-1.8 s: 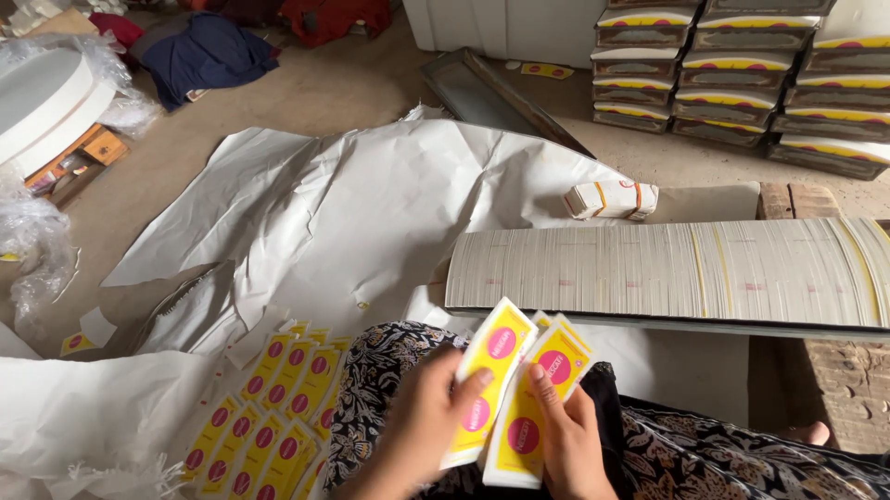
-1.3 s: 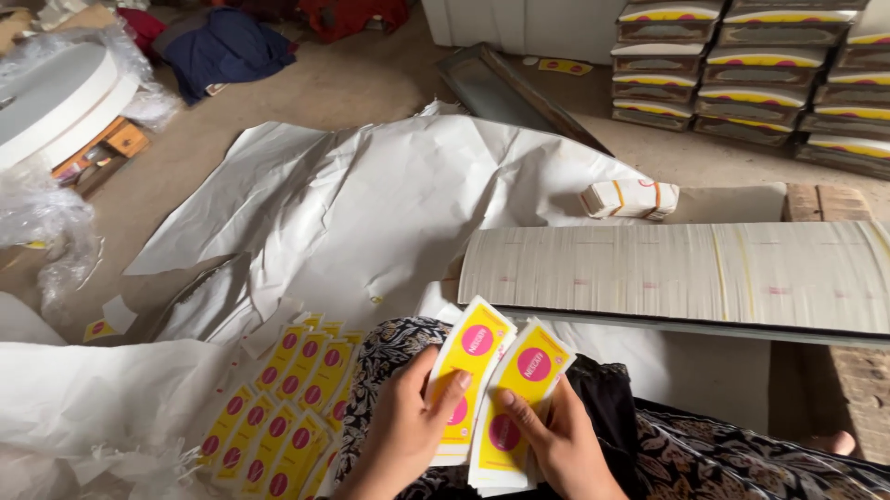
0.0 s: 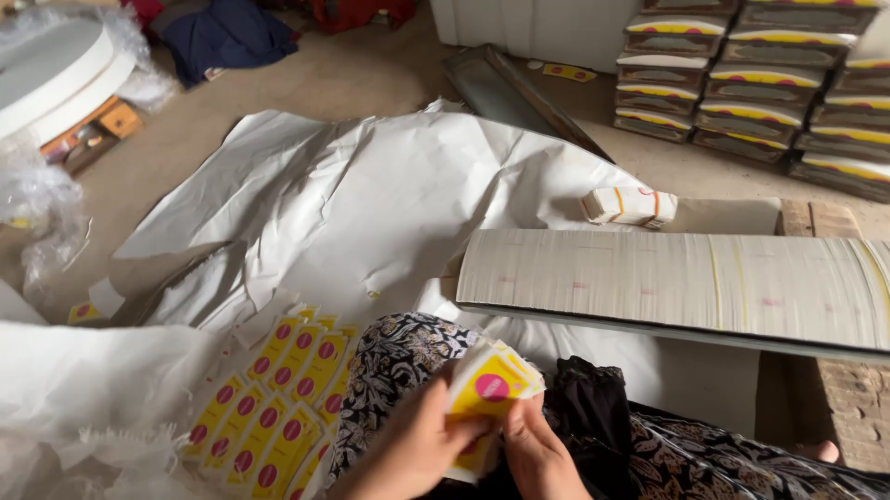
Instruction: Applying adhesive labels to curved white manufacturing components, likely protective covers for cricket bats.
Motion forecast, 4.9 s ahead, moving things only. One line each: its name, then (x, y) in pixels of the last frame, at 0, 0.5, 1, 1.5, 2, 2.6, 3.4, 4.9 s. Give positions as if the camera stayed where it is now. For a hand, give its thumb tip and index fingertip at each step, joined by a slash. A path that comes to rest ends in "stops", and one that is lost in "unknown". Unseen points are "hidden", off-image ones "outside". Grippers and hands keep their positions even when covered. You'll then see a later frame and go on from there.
stack of yellow printed paper blanks: (489, 396) (371, 410) (384, 402) (397, 404) (381, 413) (356, 403) (341, 411) outside
left hand: (476, 417)/(463, 362) (371, 397)/(385, 377) (360, 419)/(374, 388) (387, 350)/(394, 339) (389, 356)/(388, 341) (317, 355)/(350, 336) (283, 349)/(340, 313) (826, 311)/(845, 282)
right hand: (524, 397)/(506, 360) (429, 414)/(416, 358) (435, 408)/(436, 371) (480, 371)/(488, 356) (499, 365)/(445, 336) (429, 413)/(417, 369) (416, 421)/(413, 381) outside

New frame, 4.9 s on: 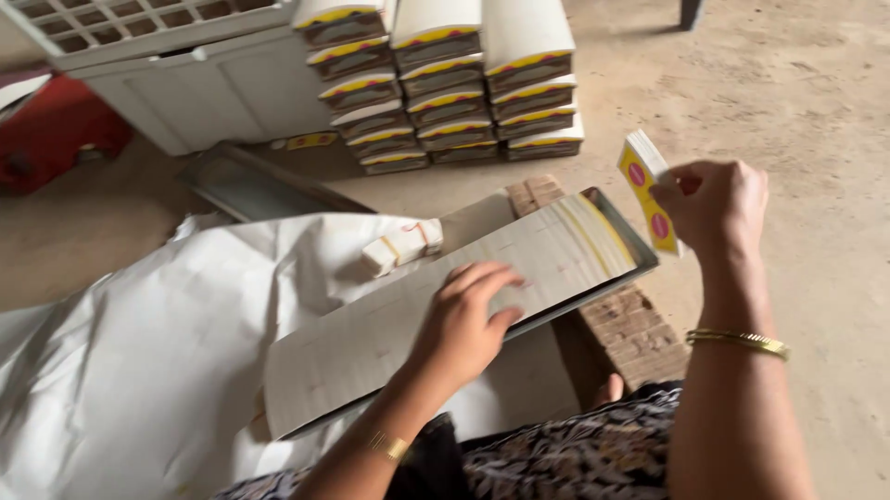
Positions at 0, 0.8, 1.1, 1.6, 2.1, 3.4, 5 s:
stack of yellow printed paper blanks: (649, 194) (633, 211) (619, 215) (633, 225) (633, 225) (633, 225) hidden
left hand: (517, 310)/(515, 282) (606, 223)/(566, 160) (605, 225)/(554, 164) (643, 241)/(609, 184) (648, 268)/(620, 213) (624, 239)/(580, 190) outside
right hand: (661, 185)/(671, 171) (624, 221)/(636, 208) (608, 223)/(623, 219) (643, 214)/(636, 212) (639, 233)/(620, 230) (617, 256)/(613, 230) unknown

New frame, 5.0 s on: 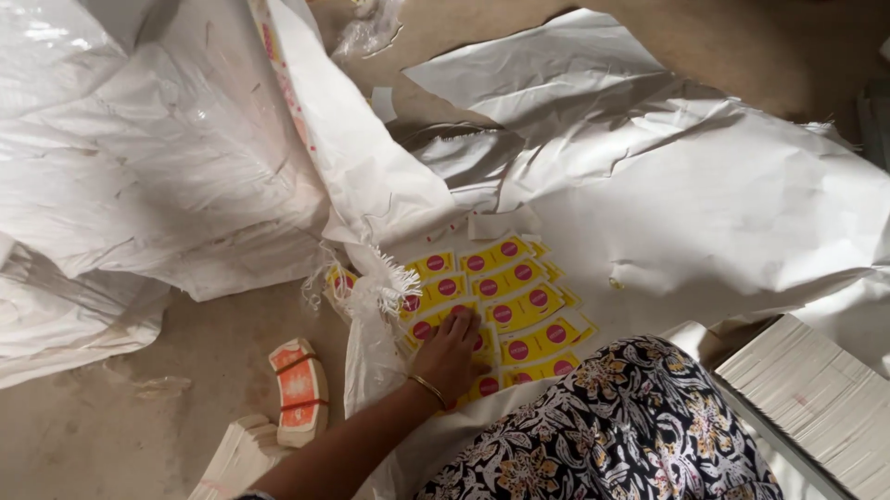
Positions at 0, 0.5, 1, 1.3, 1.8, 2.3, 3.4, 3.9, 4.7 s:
stack of yellow printed paper blanks: (442, 322) (442, 336) (453, 298) (612, 416) (647, 499) outside outside outside outside
left hand: (488, 370)/(476, 316) (479, 362)/(472, 321) (465, 309)/(457, 319) (644, 488)/(641, 442) (593, 400)/(571, 359) (618, 495)/(600, 464) (647, 499)/(620, 481) (632, 496)/(603, 478) outside

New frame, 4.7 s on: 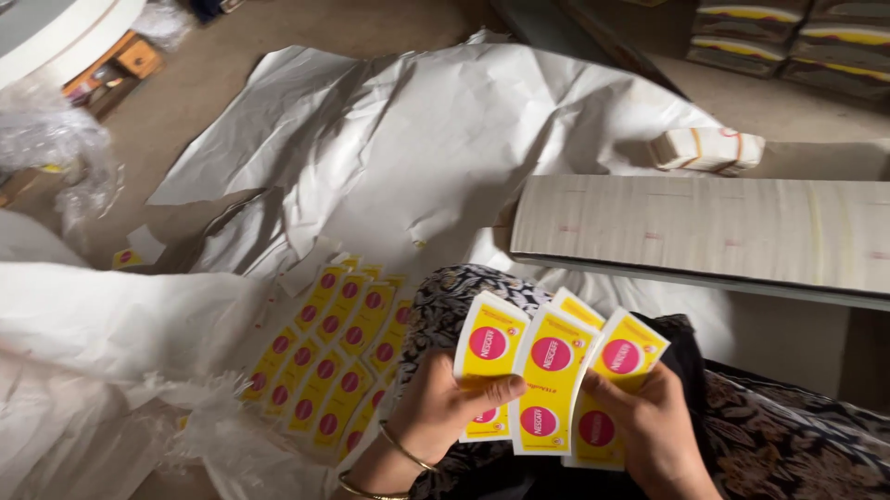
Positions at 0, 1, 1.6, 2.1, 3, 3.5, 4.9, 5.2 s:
stack of yellow printed paper blanks: (551, 378) (549, 401) (559, 390) (590, 386) (597, 379) (594, 359) (450, 349) (477, 357)
left hand: (516, 386)/(512, 381) (516, 399)/(508, 375) (543, 390)/(548, 374) (576, 363)/(562, 350) (459, 327)/(464, 323) (594, 391)/(564, 315) (332, 365)/(379, 309) (452, 320)/(441, 299)
right hand: (587, 372)/(584, 352) (629, 349)/(609, 351) (634, 347)/(589, 344) (595, 370)/(587, 350) (626, 355)/(599, 342) (635, 365)/(586, 345) (483, 363)/(475, 327) (481, 366)/(480, 338)

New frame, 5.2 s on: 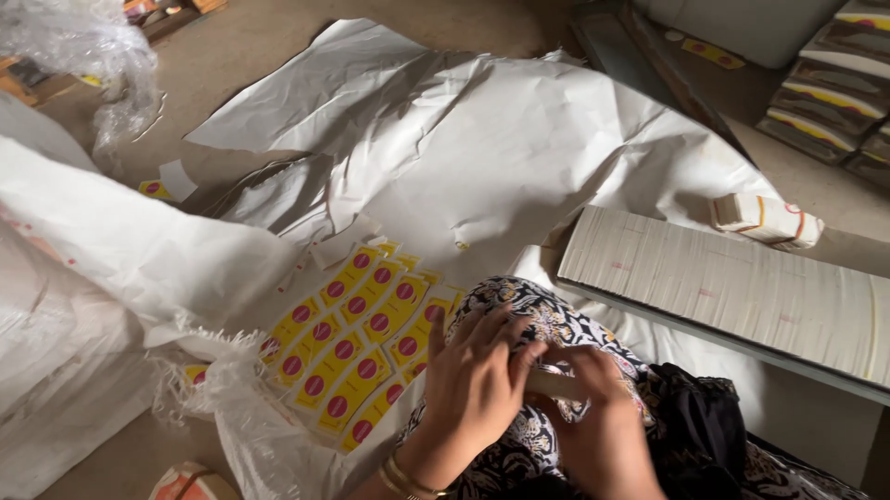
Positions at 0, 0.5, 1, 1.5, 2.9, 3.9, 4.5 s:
stack of yellow printed paper blanks: (548, 383) (550, 387) (483, 377) (500, 372) (549, 355) outside outside
left hand: (537, 342)/(521, 315) (526, 335)/(509, 314) (402, 308)/(444, 281) (451, 321)/(484, 290) unknown
right hand: (543, 392)/(547, 364) (545, 400)/(557, 326) (522, 393)/(507, 336) (532, 392)/(525, 347) (577, 385)/(577, 369) outside outside

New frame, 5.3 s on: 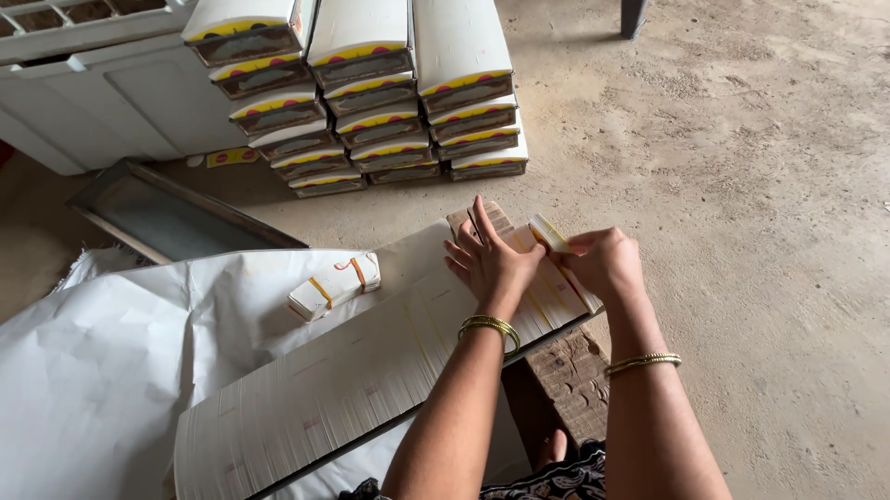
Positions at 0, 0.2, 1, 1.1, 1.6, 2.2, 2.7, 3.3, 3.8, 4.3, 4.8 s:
stack of yellow printed paper blanks: (562, 258) (559, 255) (568, 278) stops
left hand: (542, 250)/(472, 196) (545, 250)/(473, 196) (613, 321)/(564, 249) (612, 321)/(561, 244) (567, 265)/(567, 233) (597, 329)/(562, 260) (551, 274)/(531, 225) (580, 318)/(594, 262) (597, 332)/(573, 255) (583, 353)/(568, 283) (573, 350)/(558, 291)
right hand: (554, 258)/(572, 245) (555, 251)/(568, 245) (605, 251)/(601, 248) (594, 255)/(587, 245) (572, 251)/(576, 254) (584, 274)/(581, 264) (572, 276)/(572, 270) stops

